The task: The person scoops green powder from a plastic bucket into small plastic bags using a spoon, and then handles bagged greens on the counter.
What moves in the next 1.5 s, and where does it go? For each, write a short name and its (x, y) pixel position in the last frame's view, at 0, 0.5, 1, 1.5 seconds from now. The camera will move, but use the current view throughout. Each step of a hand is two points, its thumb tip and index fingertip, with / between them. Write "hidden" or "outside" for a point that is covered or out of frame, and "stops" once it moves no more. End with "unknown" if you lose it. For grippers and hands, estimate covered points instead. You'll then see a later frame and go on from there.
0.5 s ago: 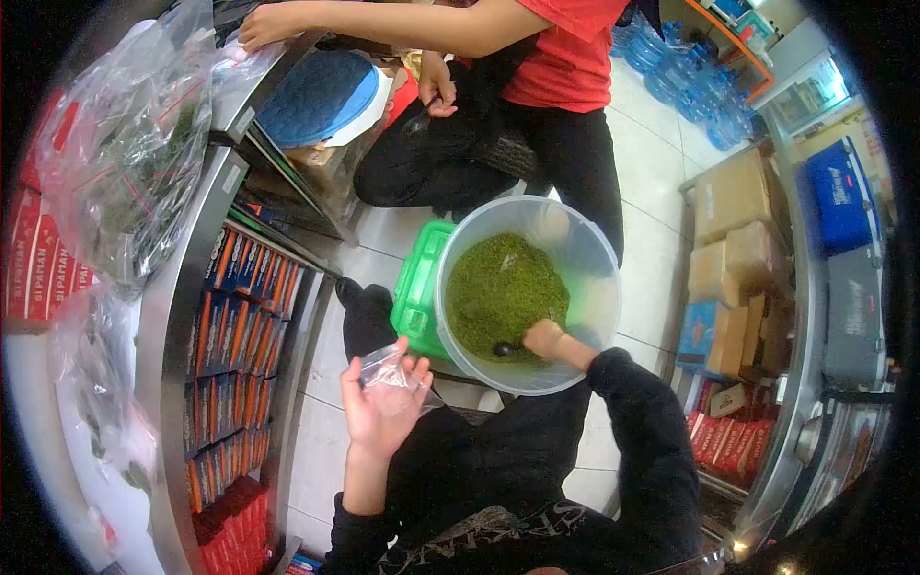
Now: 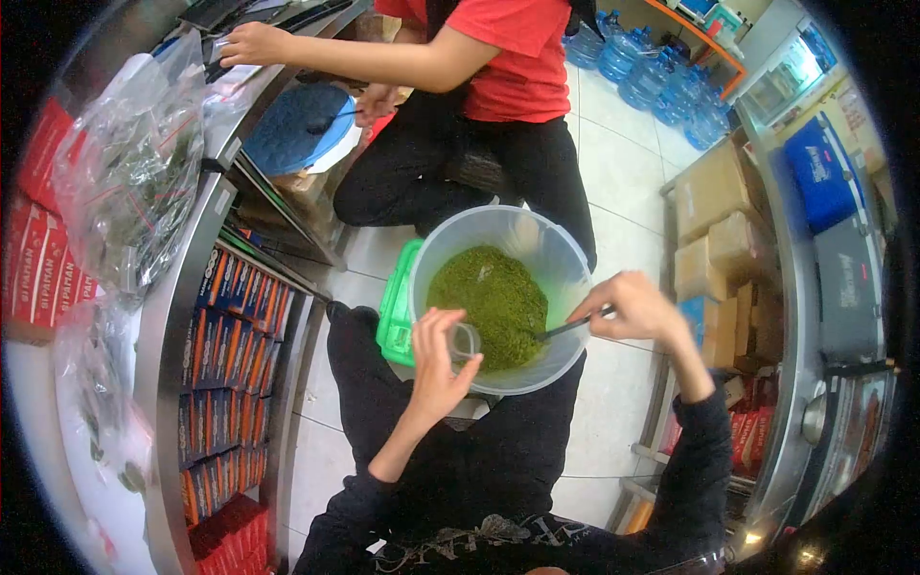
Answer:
black long-handled spoon: (563, 328) (531, 323) (581, 312) (568, 347)
small clear plastic bag: (463, 342) (481, 326) (536, 342) (471, 402)
left hand: (472, 352)/(454, 311) (505, 332)/(483, 288) (562, 365)/(531, 304) (458, 388)/(458, 377)
right hand: (597, 321)/(578, 317) (592, 353)/(568, 330) (533, 348)/(544, 329) (485, 379)/(485, 375)

